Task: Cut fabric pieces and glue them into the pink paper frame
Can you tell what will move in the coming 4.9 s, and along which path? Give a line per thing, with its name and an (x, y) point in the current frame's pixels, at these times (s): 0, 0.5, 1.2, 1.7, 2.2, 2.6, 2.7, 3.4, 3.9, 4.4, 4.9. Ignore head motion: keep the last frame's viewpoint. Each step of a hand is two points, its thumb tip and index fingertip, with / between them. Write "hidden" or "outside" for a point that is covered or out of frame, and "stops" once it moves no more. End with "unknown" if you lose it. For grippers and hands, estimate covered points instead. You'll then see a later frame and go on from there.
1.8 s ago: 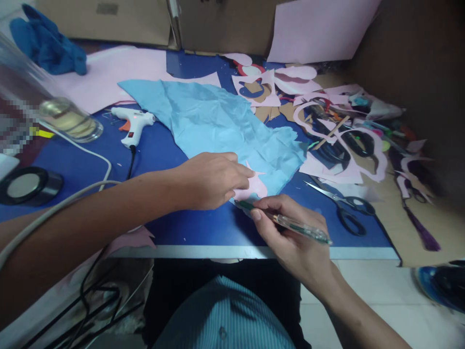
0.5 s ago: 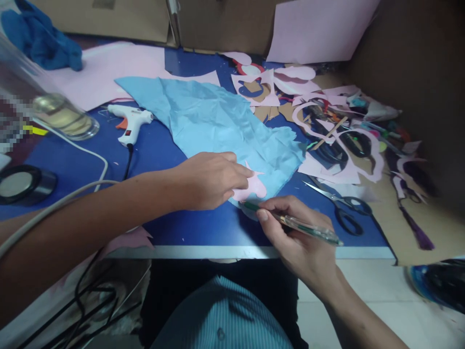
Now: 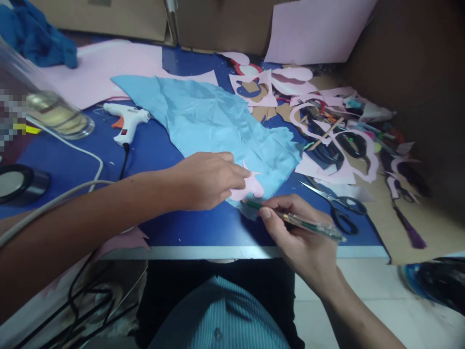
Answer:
clear pen with green grip: (294, 220) (300, 217) (295, 191) (296, 189) (295, 186) (308, 185) (306, 186) (298, 188) (299, 189) (307, 190) (317, 197)
right hand: (263, 208)/(262, 213) (269, 205)/(270, 213) (265, 190)/(267, 203) (268, 187)/(270, 198) (269, 185)/(272, 197) (275, 182)/(279, 196) (275, 184)/(279, 197) (271, 184)/(275, 197) (272, 185)/(274, 198) (275, 186)/(277, 199) (285, 188)/(286, 199)

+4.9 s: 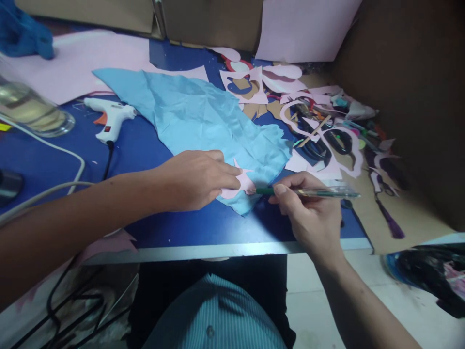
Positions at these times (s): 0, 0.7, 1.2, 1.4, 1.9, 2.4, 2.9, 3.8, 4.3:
clear pen with green grip: (305, 193) (291, 194) (291, 193) (294, 193) (296, 194) (300, 196) (292, 194) (297, 195) (302, 198)
right hand: (275, 185)/(275, 196) (262, 188)/(265, 199) (262, 188)/(265, 198) (263, 186)/(266, 197) (265, 187)/(268, 198) (267, 188)/(269, 200) (261, 186)/(264, 197) (266, 189)/(269, 199) (271, 192)/(274, 203)

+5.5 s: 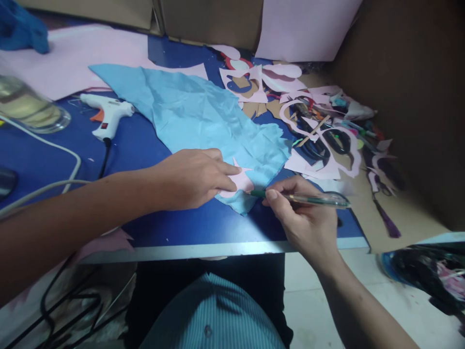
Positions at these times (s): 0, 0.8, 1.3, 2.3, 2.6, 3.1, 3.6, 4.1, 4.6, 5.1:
clear pen with green grip: (298, 199) (295, 196) (291, 195) (280, 204) (275, 204) (268, 201) (272, 203) (298, 201) (280, 203) (289, 201)
left hand: (215, 188)/(231, 197) (217, 187)/(231, 196) (217, 188)/(233, 195) (218, 190)/(228, 197) (217, 189)/(224, 197) (218, 190)/(223, 198) (217, 189)/(222, 198) (217, 188)/(231, 195) stops
right hand: (268, 190)/(269, 200) (265, 188)/(267, 199) (262, 188)/(263, 199) (250, 197)/(254, 209) (247, 198)/(249, 208) (239, 195)/(242, 205) (244, 197)/(247, 208) (264, 192)/(267, 203) (250, 196)/(253, 210) (257, 193)/(260, 206)

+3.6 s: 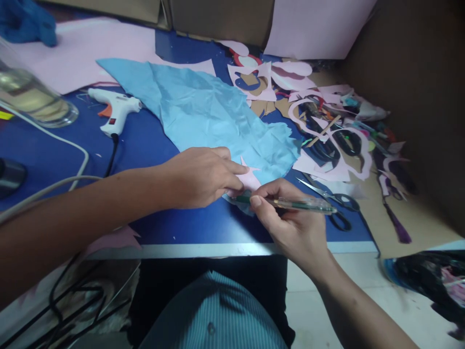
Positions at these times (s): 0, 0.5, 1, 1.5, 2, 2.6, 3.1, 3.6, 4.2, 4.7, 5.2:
clear pen with green grip: (283, 204) (310, 203) (291, 204) (300, 202) (297, 201) (304, 199) (305, 197) (312, 204) (319, 203) (290, 204) (275, 199)
left hand: (225, 188)/(229, 197) (224, 187)/(238, 195) stops
right hand: (254, 197)/(256, 208) (274, 193)/(276, 204) (260, 196)/(263, 210) (266, 194)/(269, 206) (267, 193)/(268, 204) (271, 189)/(273, 200) (273, 188)/(276, 199) (279, 193)/(281, 204) (286, 191)/(280, 190) (270, 196)/(258, 183) (262, 198)/(247, 186)

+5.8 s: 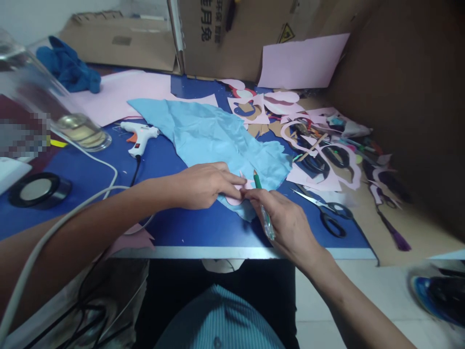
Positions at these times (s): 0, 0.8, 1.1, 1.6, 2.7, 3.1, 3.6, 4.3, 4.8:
clear pen with green grip: (263, 205) (264, 204) (265, 205) (266, 206) (285, 159) (251, 159) (253, 163) (250, 166) (250, 165)
left hand: (216, 189)/(242, 204) (234, 210)/(242, 205) (247, 207)/(248, 200) (251, 207)/(251, 202) (254, 211)/(247, 199) (257, 210)/(251, 208) (259, 212)/(252, 211) (263, 212)/(254, 212) (264, 212)/(253, 208)
right hand: (257, 204)/(243, 198) (261, 208)/(244, 197) (261, 211)/(245, 198) (258, 211)/(245, 199) (246, 167)/(243, 170) (230, 170)/(240, 187) (229, 174)/(238, 187) stops

